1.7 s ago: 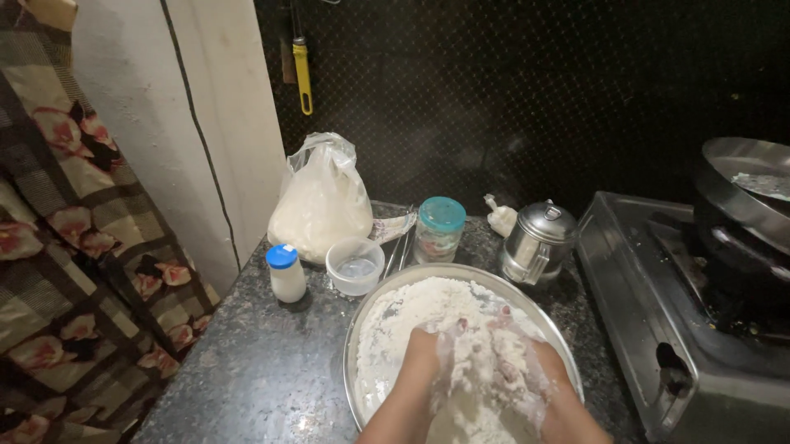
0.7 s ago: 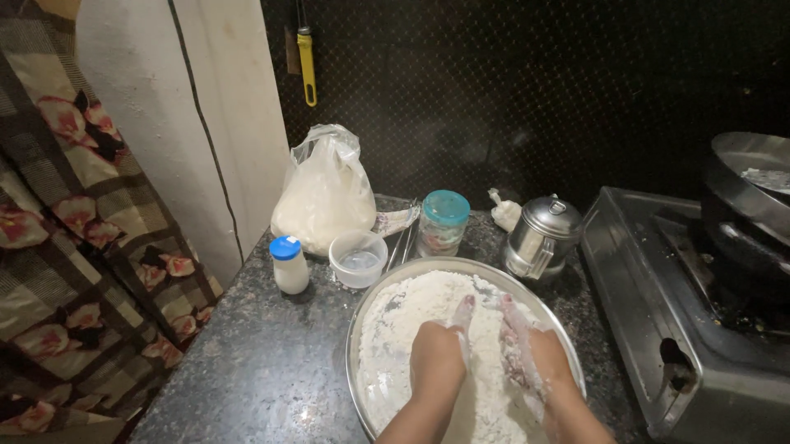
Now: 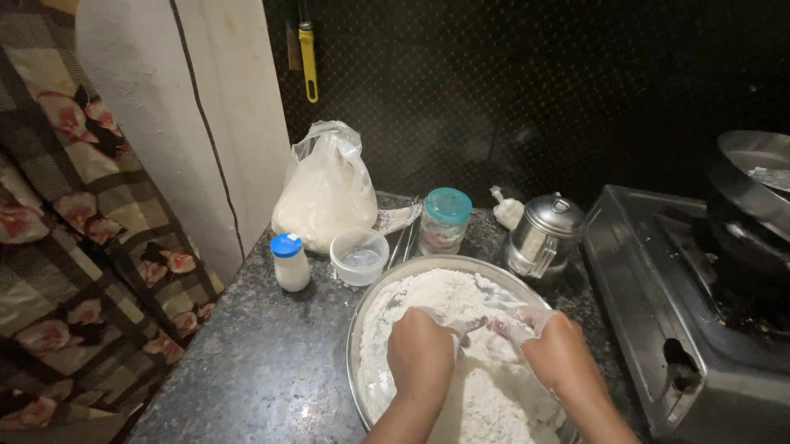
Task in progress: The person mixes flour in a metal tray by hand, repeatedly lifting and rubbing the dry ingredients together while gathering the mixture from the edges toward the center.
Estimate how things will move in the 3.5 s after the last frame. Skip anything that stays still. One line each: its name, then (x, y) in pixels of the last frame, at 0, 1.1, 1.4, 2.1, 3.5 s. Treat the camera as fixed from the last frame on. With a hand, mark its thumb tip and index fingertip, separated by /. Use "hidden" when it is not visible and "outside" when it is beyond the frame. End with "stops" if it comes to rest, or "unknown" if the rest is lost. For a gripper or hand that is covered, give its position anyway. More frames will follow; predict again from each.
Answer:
left hand: (455, 334)/(438, 337) (463, 317)/(458, 330) (484, 301)/(444, 274) (447, 278)/(436, 287) (465, 324)/(463, 334)
right hand: (501, 331)/(510, 327) (466, 282)/(452, 287) (488, 295)/(463, 288) (492, 308)/(471, 314) (502, 322)/(501, 333)

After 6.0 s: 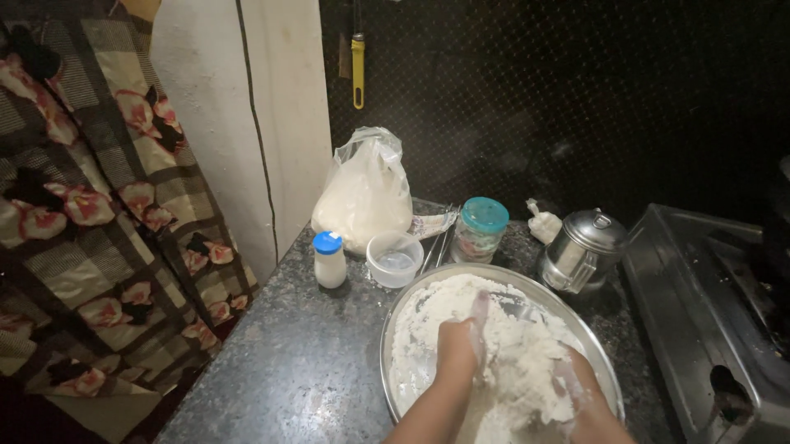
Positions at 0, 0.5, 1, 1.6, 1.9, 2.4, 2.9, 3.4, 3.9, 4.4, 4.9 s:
left hand: (484, 297)/(482, 345) (483, 312)/(490, 326) (483, 324)/(486, 333) (478, 323)/(483, 343) (476, 315)/(482, 332) (484, 330)/(473, 340) (479, 332)/(481, 332) (470, 323)/(472, 325) (475, 320)/(443, 290) (528, 334)/(507, 337) (491, 282)/(478, 291)

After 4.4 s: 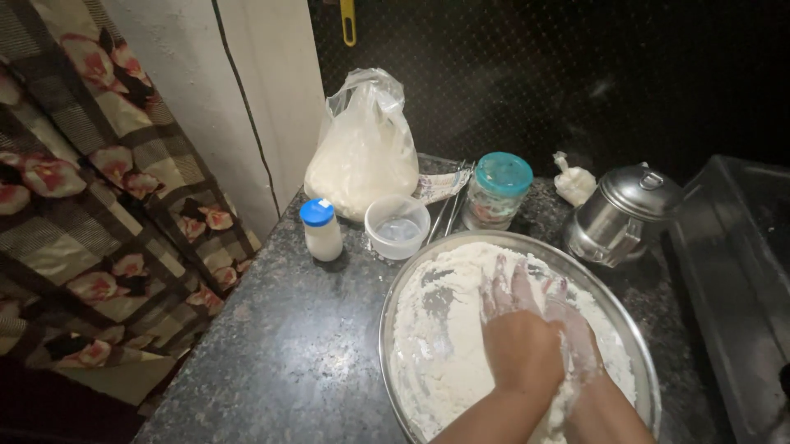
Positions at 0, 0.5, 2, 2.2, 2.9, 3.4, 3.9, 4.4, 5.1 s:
white flour mixture: (509, 340) (517, 343) (514, 349) (516, 350) (514, 352) (513, 345) (517, 346) (515, 350) (513, 375)
left hand: (559, 319)/(533, 321) (515, 258)/(499, 268) (480, 270)/(476, 277) (505, 289)/(500, 288) (551, 282)/(526, 299) (505, 283)/(487, 292) (488, 325)/(463, 277) (483, 332)/(463, 284) (484, 335)/(460, 293)
right hand: (558, 285)/(516, 279) (570, 326)/(544, 327) (566, 303)/(532, 309) (546, 305)/(533, 287) (650, 286)/(538, 285) (569, 318)/(558, 307) (547, 332)/(557, 317) (551, 334)/(571, 317) (545, 354)/(549, 338)

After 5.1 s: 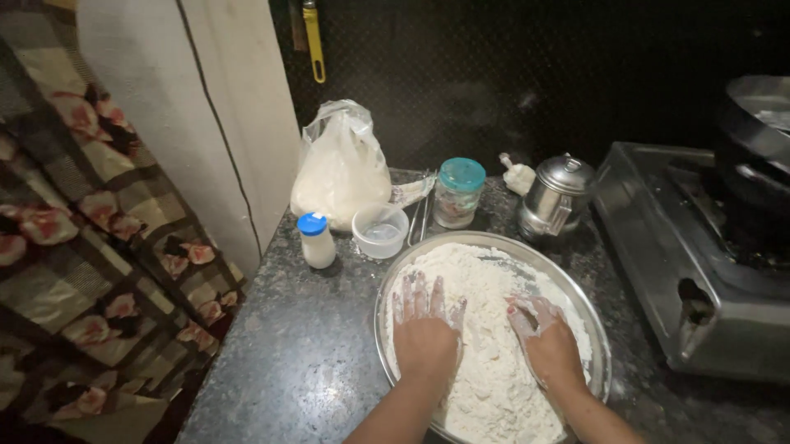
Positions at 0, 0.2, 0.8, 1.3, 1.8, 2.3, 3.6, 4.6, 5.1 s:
white flour mixture: (489, 335) (487, 341) (480, 350) (484, 342) (482, 351) (478, 356) (483, 354) (492, 340) (490, 331)
left hand: (461, 306)/(436, 277) (462, 311)/(438, 276) (439, 331)/(430, 305) (431, 328)/(425, 336) (430, 325)/(423, 336) (417, 289)/(426, 291) (413, 282)/(428, 286) (489, 325)/(485, 338) (508, 294)/(485, 260)
right hand: (512, 313)/(513, 302) (514, 316)/(517, 303) (502, 333)/(506, 306) (472, 403)/(458, 343) (510, 330)/(510, 323) (462, 374)/(451, 357) outside/(433, 414) (508, 295)/(524, 297) (506, 345)/(507, 349)

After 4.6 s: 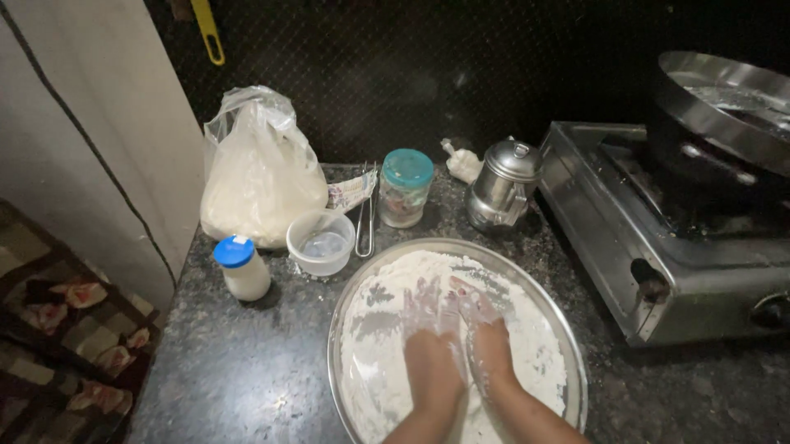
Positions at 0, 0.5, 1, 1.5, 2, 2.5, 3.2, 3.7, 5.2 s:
left hand: (449, 332)/(445, 345) (467, 302)/(438, 267) (421, 268)/(405, 279) (422, 271)/(426, 284) (429, 286)/(438, 311) (453, 296)/(456, 308) (427, 333)/(410, 330) (461, 333)/(432, 301) (478, 302)/(458, 316)
right hand: (465, 300)/(478, 295) (465, 346)/(466, 347) unknown

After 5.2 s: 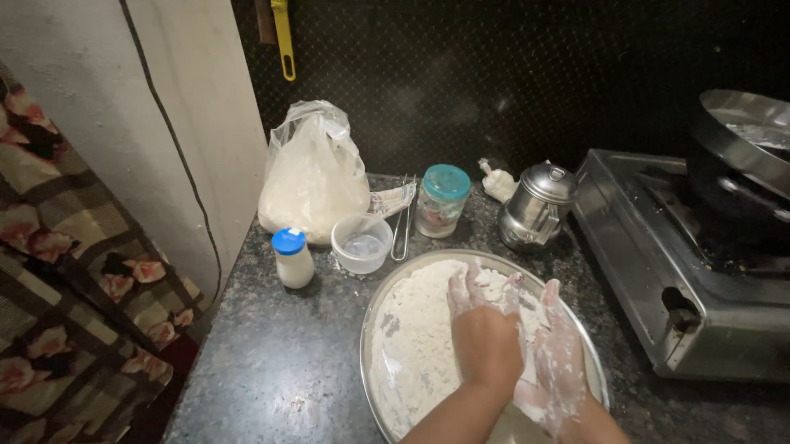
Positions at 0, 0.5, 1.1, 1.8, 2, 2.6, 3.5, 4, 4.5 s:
white flour mixture: (479, 348) (479, 346) (482, 341) (473, 333) (469, 329) (468, 326) (476, 334) (481, 329) (482, 325)
left hand: (514, 306)/(493, 318) (475, 296)/(470, 306) (501, 301)/(497, 309) (430, 299)/(431, 285) (416, 306)/(412, 289) (427, 319)/(422, 290) (445, 320)/(433, 287) (520, 321)/(509, 291) (487, 300)/(465, 300)
right hand: (550, 281)/(486, 292) (550, 296)/(513, 290) (562, 280)/(499, 302) (502, 274)/(503, 267) (470, 266)/(470, 257) (468, 266)/(467, 265) (493, 313)/(492, 301) (470, 357)/(460, 343) unknown

